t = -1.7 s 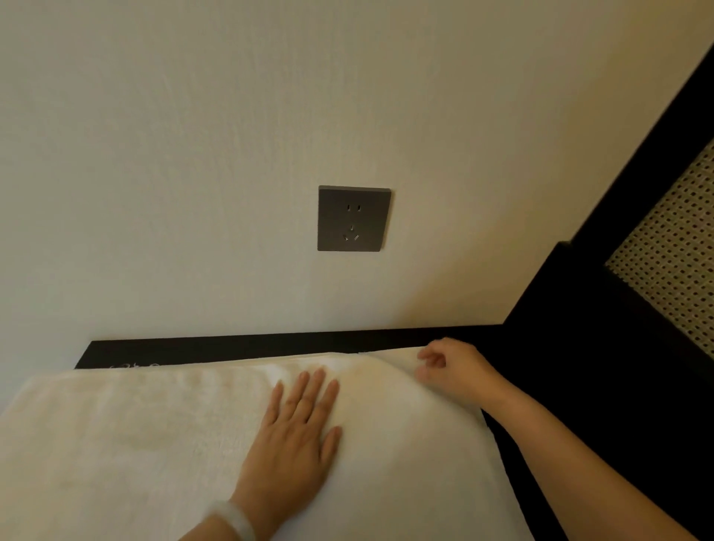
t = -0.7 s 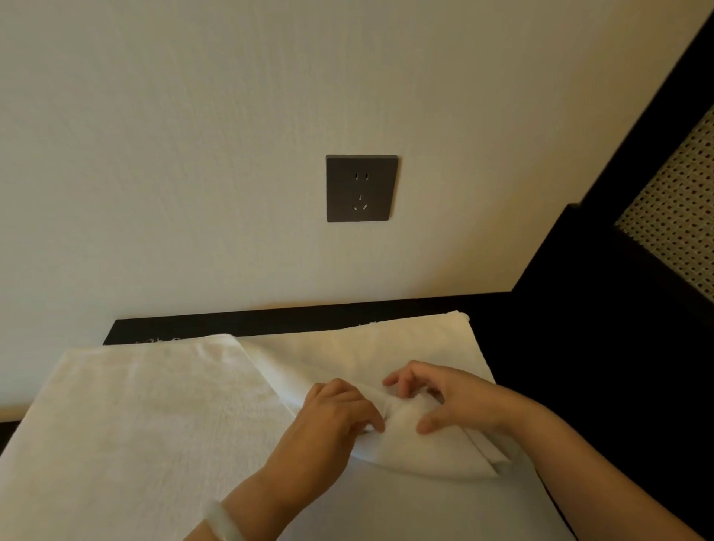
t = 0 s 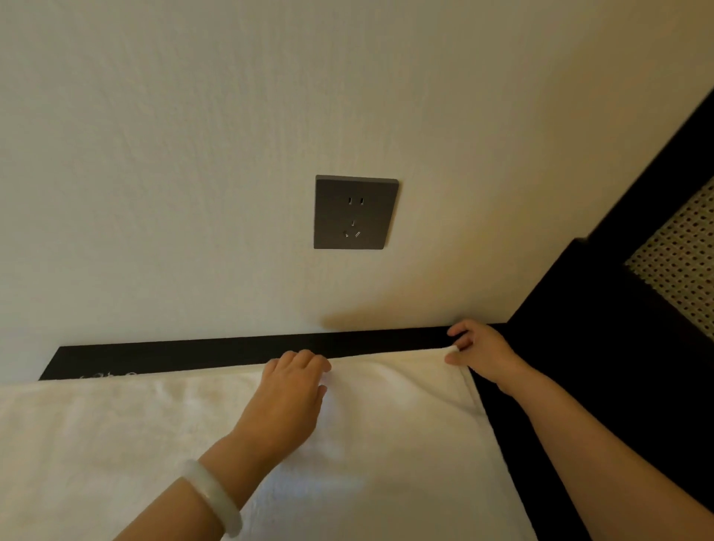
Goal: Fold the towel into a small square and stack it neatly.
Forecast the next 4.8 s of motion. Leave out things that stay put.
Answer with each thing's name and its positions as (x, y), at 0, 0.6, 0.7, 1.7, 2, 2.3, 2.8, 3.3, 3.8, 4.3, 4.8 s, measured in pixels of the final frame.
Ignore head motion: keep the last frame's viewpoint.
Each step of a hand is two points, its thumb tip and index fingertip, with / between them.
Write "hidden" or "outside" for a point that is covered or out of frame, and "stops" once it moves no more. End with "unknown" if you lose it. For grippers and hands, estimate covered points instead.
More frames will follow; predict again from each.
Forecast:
white towel: (245, 457) (248, 457) (250, 458) (242, 465) (248, 471) (246, 480) (236, 493) (221, 514) (223, 538) (219, 537) (234, 493)
left hand: (331, 377)/(337, 352) (338, 353)/(333, 350) (334, 353)/(332, 351) (320, 410)/(304, 376) (320, 403)/(290, 355) (318, 407)/(301, 355) (383, 466)/(373, 422) (401, 521)/(388, 469) outside/(335, 516) (298, 527)/(299, 465) (301, 450)/(306, 413)
right hand: (446, 358)/(450, 338) (450, 349)/(459, 349) (449, 349)/(454, 348) (413, 354)/(434, 325) (449, 353)/(475, 330) (456, 385)/(482, 358) (456, 477)/(478, 446) (493, 526)/(523, 484) outside/(422, 525) (346, 511)/(361, 452) (330, 417)/(336, 367)

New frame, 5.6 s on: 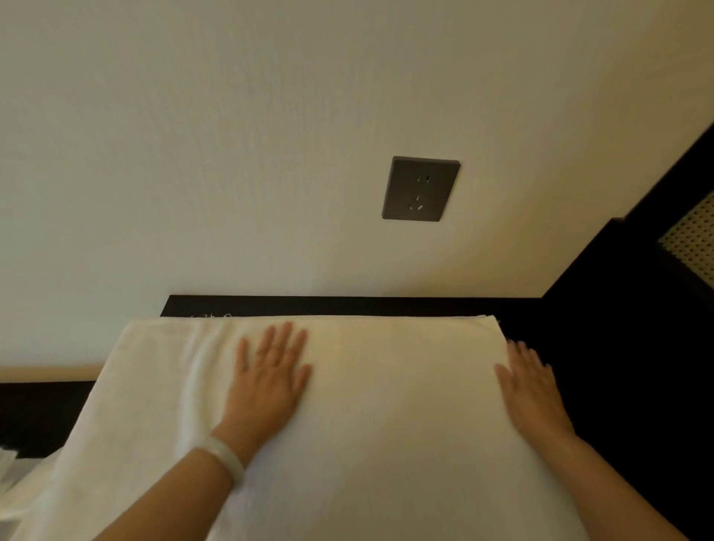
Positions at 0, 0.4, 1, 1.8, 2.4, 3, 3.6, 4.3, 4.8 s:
white towel: (312, 418) (308, 441) (309, 444) (362, 460) (351, 430) (339, 439) (334, 420) (334, 440) (329, 440)
left hand: (306, 365)/(297, 336) (363, 487)/(358, 436) (231, 505)/(237, 447) (339, 508)/(335, 464) (243, 370)/(239, 334) (318, 386)/(311, 343) (390, 383)/(383, 347) (390, 386)/(374, 343) (376, 456)/(361, 412)
right hand: (504, 365)/(517, 341) (412, 456)/(423, 419) (298, 473)/(315, 435) (348, 470)/(356, 432) (296, 418)/(302, 383) (336, 416)/(331, 385) (497, 348)/(499, 320) (535, 477)/(540, 425) (588, 466)/(602, 466)

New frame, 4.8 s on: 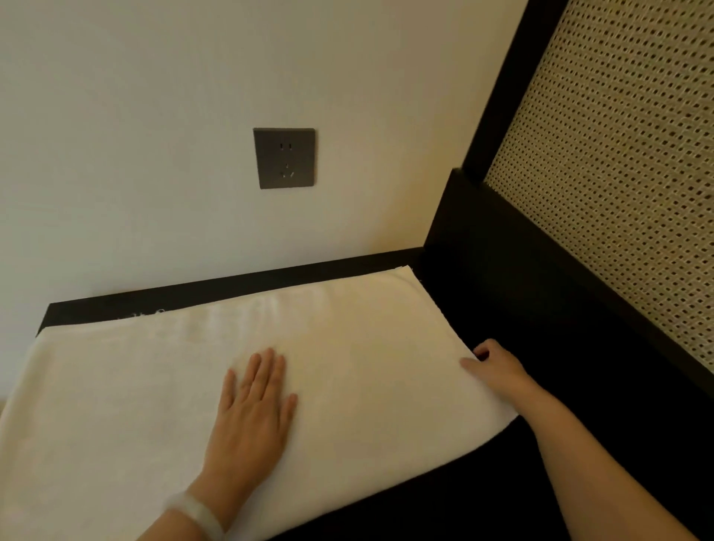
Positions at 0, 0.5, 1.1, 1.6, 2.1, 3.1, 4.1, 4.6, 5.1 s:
white towel: (245, 396) (227, 409) (202, 427) (194, 427) (191, 433) (189, 426) (189, 422) (191, 425) (202, 405)
left hand: (289, 395)/(274, 366) (286, 389)/(279, 361) (242, 396)/(221, 385) (248, 399)/(229, 409) (279, 414)/(242, 415) (251, 429)/(223, 370) (268, 445)/(246, 382) (275, 451)/(251, 385) (247, 326)/(209, 315)
right hand: (459, 360)/(471, 359) (357, 350)/(348, 339) (262, 331)/(260, 304) (230, 340)/(244, 326) (231, 337)/(242, 301) (295, 364)/(308, 323) (387, 504)/(377, 471) (323, 416)/(327, 366) (315, 306)/(313, 304)

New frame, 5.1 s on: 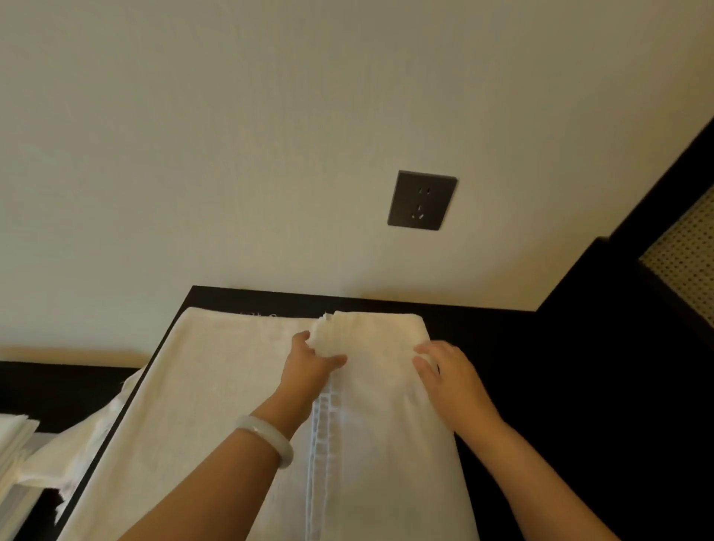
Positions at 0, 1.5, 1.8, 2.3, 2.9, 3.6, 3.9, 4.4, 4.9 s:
white towel: (290, 418) (295, 417) (290, 433) (286, 440) (286, 447) (290, 440) (293, 445) (372, 447) (352, 447)
left hand: (346, 354)/(312, 332) (353, 348)/(336, 317) (338, 423)/(320, 413) outside/(364, 470) (280, 484)/(275, 466) (168, 425)/(119, 414) (160, 415)/(175, 406) (435, 426)/(414, 387) (364, 480)/(354, 411)
right hand: (417, 354)/(412, 349) (384, 331)/(399, 302) (386, 377)/(398, 342) (404, 444)/(421, 397) (363, 453)/(385, 389) (320, 464)/(347, 401) (353, 438)/(357, 403) (461, 414)/(459, 403) (384, 413)/(386, 375)

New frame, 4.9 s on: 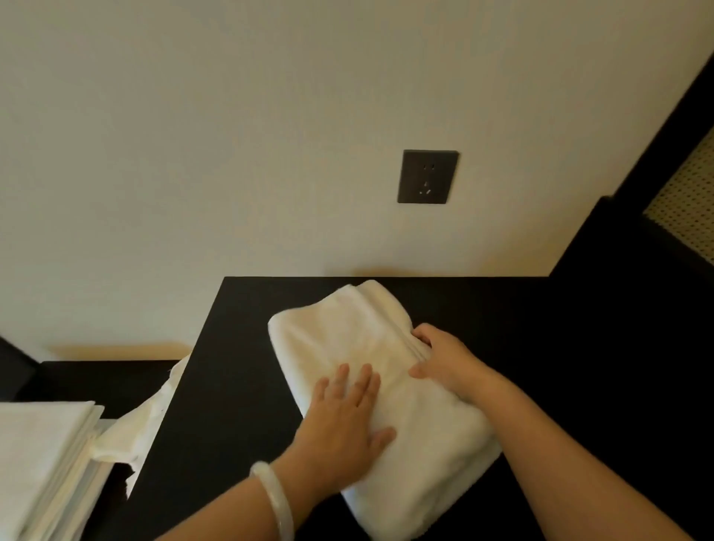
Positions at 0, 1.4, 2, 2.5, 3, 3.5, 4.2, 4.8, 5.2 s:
white towel: (382, 402) (372, 434) (372, 420) (371, 416) (358, 413) (360, 415) (361, 419) (362, 421) (369, 418)
left hand: (395, 425)/(380, 370) (275, 388)/(272, 374) (277, 348)/(268, 347) (272, 341)/(274, 342) (458, 406)/(468, 368) (464, 405)/(469, 365) (418, 399)/(418, 353) (260, 363)/(248, 337) (230, 390)/(215, 365)
right hand: (409, 372)/(407, 340) (462, 375)/(461, 368) (456, 348)/(457, 349) (449, 333)/(457, 338) (496, 392)/(490, 414) (498, 425)/(497, 446) (460, 408)/(475, 367) (410, 365)/(423, 334) (293, 369)/(286, 335)

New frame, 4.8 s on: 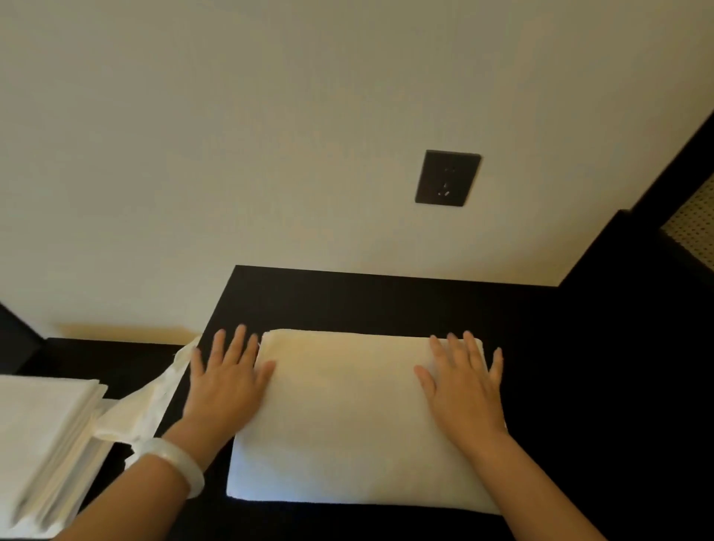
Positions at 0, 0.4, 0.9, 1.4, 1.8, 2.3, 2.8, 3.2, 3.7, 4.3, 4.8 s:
white towel: (368, 416) (376, 414) (376, 415) (378, 418) (374, 417) (368, 424) (376, 424) (371, 422) (371, 422) (370, 424) (373, 435)
left hand: (270, 352)/(259, 326) (238, 377)/(224, 351) (243, 473)/(241, 457) (240, 451)/(233, 446) (231, 431)/(225, 408) (287, 419)/(277, 375) (294, 365)/(284, 336) (358, 383)/(360, 348) (357, 363)/(354, 333) (294, 392)/(286, 355) (265, 398)/(253, 416)
right hand: (419, 364)/(432, 335) (304, 360)/(298, 326) (266, 355)/(281, 324) (276, 328)/(283, 331) (276, 325)/(284, 311) (459, 405)/(477, 365) (461, 362)/(470, 337) (401, 377)/(401, 344) (400, 357)/(404, 333) (445, 402)/(461, 363) (474, 392)/(465, 407)

